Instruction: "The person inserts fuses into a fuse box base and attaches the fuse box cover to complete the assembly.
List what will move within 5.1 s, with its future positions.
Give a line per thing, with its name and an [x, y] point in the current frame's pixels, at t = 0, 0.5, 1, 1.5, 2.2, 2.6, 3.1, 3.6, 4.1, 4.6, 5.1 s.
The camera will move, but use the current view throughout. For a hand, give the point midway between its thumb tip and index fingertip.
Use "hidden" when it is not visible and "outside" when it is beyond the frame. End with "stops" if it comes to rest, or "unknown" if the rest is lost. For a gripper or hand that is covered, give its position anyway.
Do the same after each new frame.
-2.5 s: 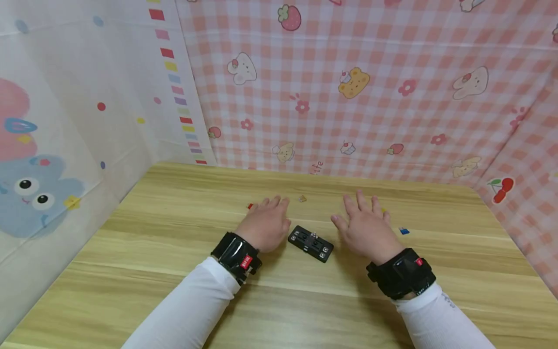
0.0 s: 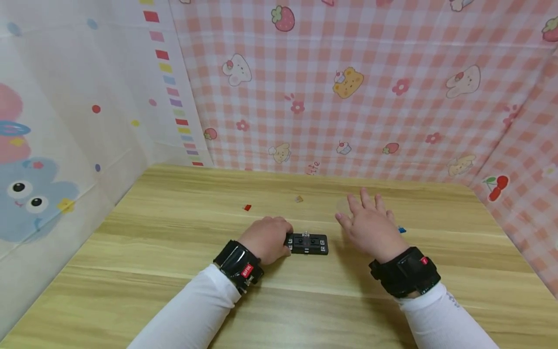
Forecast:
right hand: [338, 203] [353, 200] [384, 207] [395, 220] [396, 228] stops

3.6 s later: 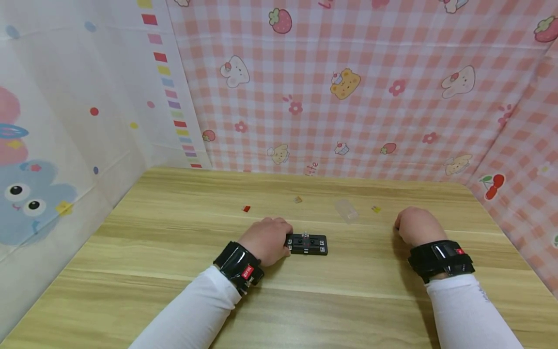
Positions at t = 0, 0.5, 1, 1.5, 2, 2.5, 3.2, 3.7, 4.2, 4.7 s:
blue blade fuse: hidden hidden hidden hidden hidden [397, 230] [384, 216] [348, 216] [317, 217] [303, 225]
right hand: [393, 227] [393, 228] [393, 228] [397, 230] [395, 230] [394, 229] [377, 215] [342, 213] [314, 217] [300, 223]

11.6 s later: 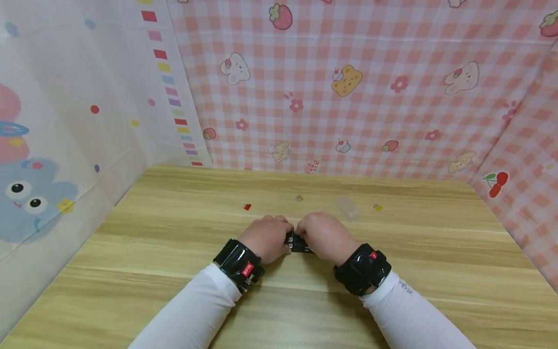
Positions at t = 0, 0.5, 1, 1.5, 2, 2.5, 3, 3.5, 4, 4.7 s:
right hand: [296, 234] [302, 228] [326, 211] [354, 200] [371, 199] [376, 202] [375, 205] [374, 206] stops

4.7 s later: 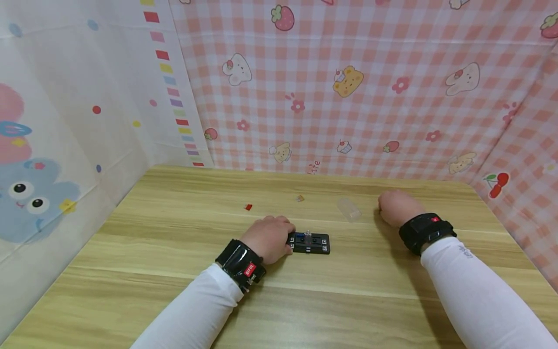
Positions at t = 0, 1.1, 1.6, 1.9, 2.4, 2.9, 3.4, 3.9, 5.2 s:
yellow blade fuse: hidden hidden hidden [368, 195] [353, 199] [342, 206] [329, 215] [321, 227] [316, 234]
right hand: [378, 210] [381, 208] [372, 200] [363, 197] [349, 199] [338, 203] [327, 213] [318, 223] [313, 230]

